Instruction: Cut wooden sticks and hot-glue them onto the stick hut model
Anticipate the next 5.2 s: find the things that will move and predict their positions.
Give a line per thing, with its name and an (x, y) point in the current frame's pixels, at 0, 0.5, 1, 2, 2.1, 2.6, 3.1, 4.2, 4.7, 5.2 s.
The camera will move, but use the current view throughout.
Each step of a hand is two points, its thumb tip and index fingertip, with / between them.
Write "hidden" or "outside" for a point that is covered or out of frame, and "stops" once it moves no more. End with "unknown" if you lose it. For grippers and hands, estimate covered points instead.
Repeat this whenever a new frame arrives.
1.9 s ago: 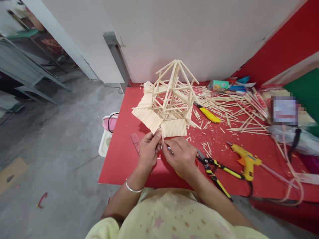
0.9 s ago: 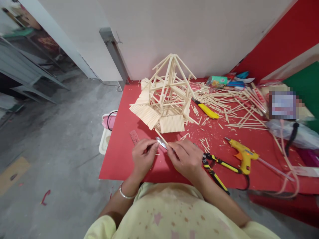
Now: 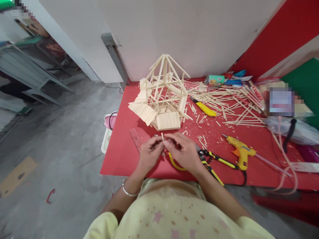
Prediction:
short wooden stick: (162, 137) (155, 136) (157, 127) (157, 127) (157, 127) (157, 127) (157, 128) (182, 164) (189, 147) (191, 142)
black and yellow cutting pliers: (207, 158) (207, 158) (207, 158) (207, 158) (207, 158) (207, 158) (207, 158) (207, 158) (207, 158) (221, 158)
left hand: (165, 143)/(166, 141) (157, 136)/(155, 135) (156, 125)/(155, 129) (157, 122)/(155, 125) (158, 121)/(155, 125) (157, 121)/(155, 125) (157, 122)/(155, 126) (182, 166)/(184, 168) (192, 147)/(191, 149) (194, 142)/(191, 144)
right hand: (166, 143)/(164, 137) (165, 144)/(164, 146) (159, 131)/(158, 135) (156, 131)/(154, 136) (157, 131)/(154, 136) (158, 131)/(155, 135) (158, 131)/(155, 135) (185, 166)/(189, 172) (209, 177)/(219, 156) (227, 185)/(210, 171)

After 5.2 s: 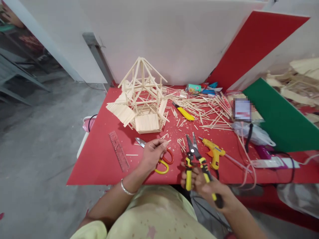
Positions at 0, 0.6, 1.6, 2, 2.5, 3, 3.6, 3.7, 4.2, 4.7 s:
short wooden stick: (167, 143) (166, 137) (170, 147) (170, 145) (170, 147) (166, 145) (144, 149) (140, 148) (134, 151) hidden
scissors with yellow and red handles: (152, 153) (152, 153) (152, 153) (152, 153) (152, 153) (152, 153) (153, 151) (154, 152) (155, 160) (150, 160)
black and yellow cutting pliers: (195, 158) (183, 158) (185, 161) (187, 162) (187, 166) (191, 156) (186, 153) stops
left hand: (169, 142)/(168, 145) (171, 143)/(172, 148) (176, 149)/(172, 156) (172, 145)/(171, 151) (173, 146)/(171, 151) (166, 143)/(167, 146) (144, 146)/(147, 146) (140, 146)/(143, 147) (135, 151)/(137, 151) (130, 151)/(134, 153)
right hand: (199, 184)/(185, 172) (187, 169)/(186, 148) (189, 173)/(185, 154) (189, 176)/(184, 156) (189, 180)/(180, 166) (194, 168)/(192, 160) (162, 160)/(155, 147) (164, 161)/(157, 147) (152, 165)/(152, 150) (145, 167)/(146, 151)

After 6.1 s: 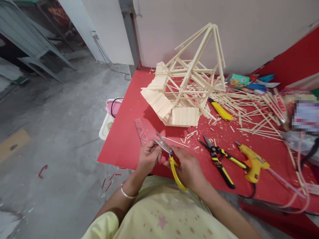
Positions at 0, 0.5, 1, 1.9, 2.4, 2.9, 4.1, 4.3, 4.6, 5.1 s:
short wooden stick: hidden hidden (160, 146) (176, 137) (169, 124) (171, 122) (174, 118) (175, 118) (173, 118) (172, 119)
scissors with yellow and red handles: (171, 155) (171, 158) (181, 159) (177, 140) stops
left hand: (162, 146)/(162, 148) (161, 148)/(161, 151) (159, 146)/(160, 147) (176, 140)/(175, 144) (169, 128)/(169, 132) (170, 124)/(169, 134) (175, 117)/(169, 121) stops
right hand: (168, 160)/(168, 149) (169, 162)/(170, 156) (178, 165)/(183, 153) (181, 134)/(176, 135) (175, 137)/(172, 128) (173, 135)/(173, 128) (176, 128)/(178, 127) (177, 128)/(179, 127) (175, 127)/(176, 128) (174, 128)/(175, 126)

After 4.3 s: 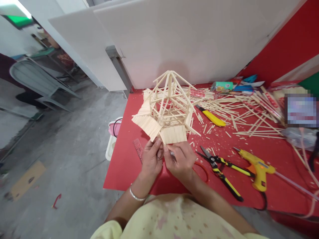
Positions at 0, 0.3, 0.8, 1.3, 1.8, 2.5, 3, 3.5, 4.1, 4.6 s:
short wooden stick: (163, 140) (162, 140) (161, 141) (161, 140) (161, 140) (161, 140) (161, 141) (161, 140) (162, 148) (171, 150)
left hand: (162, 139)/(159, 142) (161, 139)/(159, 140) (161, 139)/(159, 140) (160, 139)/(158, 141) (162, 139)/(158, 142) (162, 138)/(158, 142) (162, 139)/(158, 142) (161, 139)/(159, 143) (164, 152)/(163, 155) (172, 157)/(171, 158)
right hand: (167, 149)/(167, 149) (165, 148)/(165, 149) (164, 149)/(165, 148) (164, 148)/(165, 142) (165, 148)/(165, 142) (166, 147)/(164, 142) (166, 148)/(166, 141) (167, 147)/(164, 142) (169, 162)/(164, 156) (260, 176)/(269, 179)

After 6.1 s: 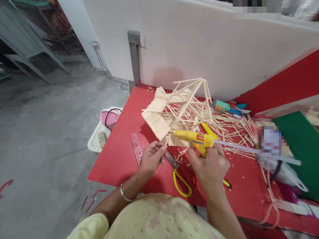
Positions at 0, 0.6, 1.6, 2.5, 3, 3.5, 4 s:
short wooden stick: (167, 140) (166, 138) (167, 137) (167, 138) (166, 139) (170, 144) (174, 150)
yellow hot glue gun: (197, 140) (197, 139) (197, 148) (198, 154) (241, 167) (236, 168) (236, 168)
left hand: (166, 146)/(164, 147) (166, 142)/(164, 145) (167, 142)/(165, 144) (166, 141)/(164, 145) (166, 145)/(162, 147) (169, 150)/(166, 152) (171, 154)/(170, 158)
right hand: (193, 146)/(200, 150) (195, 146)/(200, 151) (197, 153)/(201, 159) (198, 160)/(202, 166) (235, 175)/(242, 176) (190, 167)/(187, 161) (176, 161)/(171, 156)

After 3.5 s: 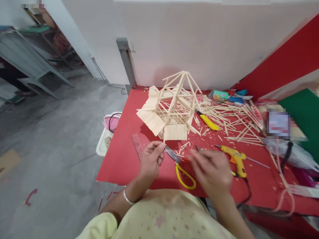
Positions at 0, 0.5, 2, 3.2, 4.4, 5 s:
left hand: (164, 144)/(162, 147) (165, 147)/(165, 151) (163, 138)/(159, 142) (164, 135)/(160, 140) stops
right hand: (184, 157)/(180, 152) (171, 153)/(165, 149) (164, 147)/(164, 145) (166, 143)/(166, 138) (167, 142)/(170, 136) (168, 144)/(170, 137)

